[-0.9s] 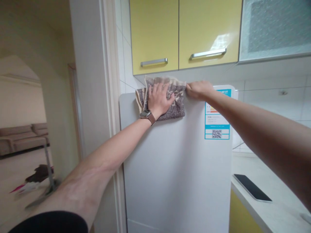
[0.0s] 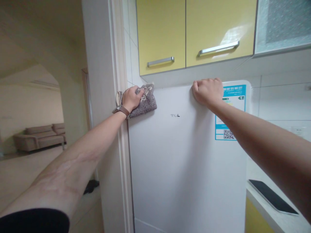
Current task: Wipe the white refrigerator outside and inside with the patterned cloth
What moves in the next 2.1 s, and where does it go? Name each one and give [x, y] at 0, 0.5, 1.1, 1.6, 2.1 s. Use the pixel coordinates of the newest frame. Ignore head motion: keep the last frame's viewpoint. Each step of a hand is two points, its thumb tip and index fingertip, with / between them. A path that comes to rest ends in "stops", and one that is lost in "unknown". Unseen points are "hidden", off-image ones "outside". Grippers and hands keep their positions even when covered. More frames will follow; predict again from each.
white upper refrigerator door: [188, 162] [188, 162] [188, 162] [182, 160] [179, 165]
left hand: [143, 89]/[140, 92] [144, 87]/[140, 93] [144, 86]/[141, 92] [143, 86]/[141, 91] [139, 82]/[138, 87]

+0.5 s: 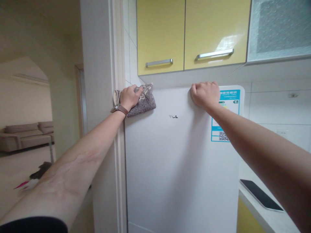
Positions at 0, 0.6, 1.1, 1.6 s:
white upper refrigerator door: [183, 162] [183, 162] [180, 161] [177, 166]
left hand: [142, 87]/[138, 93] [142, 86]/[139, 92] [142, 86]/[139, 91] [139, 82]/[137, 87]

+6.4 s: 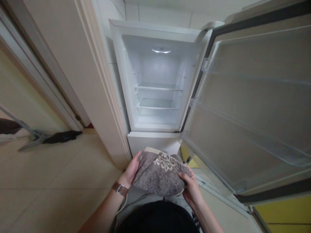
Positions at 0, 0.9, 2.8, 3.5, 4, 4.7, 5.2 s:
patterned gray-brown cloth: [160, 172] [166, 183] [171, 169] [173, 173] [176, 176] [166, 176] [169, 176]
left hand: [143, 152]/[155, 161] [169, 168]/[171, 154] unknown

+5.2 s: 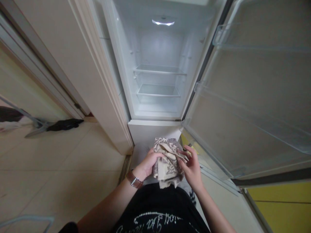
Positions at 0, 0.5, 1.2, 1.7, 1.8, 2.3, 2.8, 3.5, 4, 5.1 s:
patterned gray-brown cloth: [169, 162] [168, 158] [165, 169] [165, 172] [165, 172] [168, 171] [179, 157] [176, 158] [175, 161] [162, 152]
left hand: [166, 157]/[167, 148] [165, 149]/[165, 146] [169, 161]/[175, 146] [167, 155]/[173, 154] [168, 153]/[174, 157] [170, 166]/[176, 148] [168, 153]/[168, 151] [163, 144]/[163, 139] [169, 149]/[167, 152] [163, 146]/[162, 142]
right hand: [179, 159]/[178, 151] [168, 175]/[164, 171] [169, 173]/[173, 162] [176, 162]/[181, 164] [174, 158]/[180, 161] [174, 166]/[174, 163] [184, 156]/[184, 151] [184, 161]/[182, 155] [180, 160]/[179, 154] [167, 162]/[173, 146]

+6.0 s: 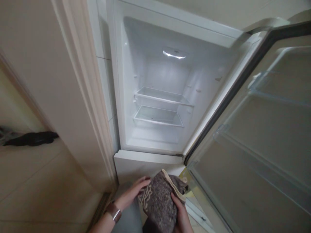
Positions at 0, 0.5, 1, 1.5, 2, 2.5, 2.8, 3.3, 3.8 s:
patterned gray-brown cloth: [161, 201] [179, 214] [225, 209] [224, 226] outside [201, 189] outside [206, 201] [214, 180]
white upper refrigerator door: [265, 152] [265, 152] [265, 152] [302, 154] [304, 153] [299, 156] [298, 157] [291, 155] [285, 153]
left hand: [149, 181]/[152, 181] [173, 205]/[172, 199] [218, 224]/[227, 214] [240, 222]/[227, 210] outside [199, 192]/[197, 186] outside [201, 200]/[202, 198] [207, 185]/[206, 182]

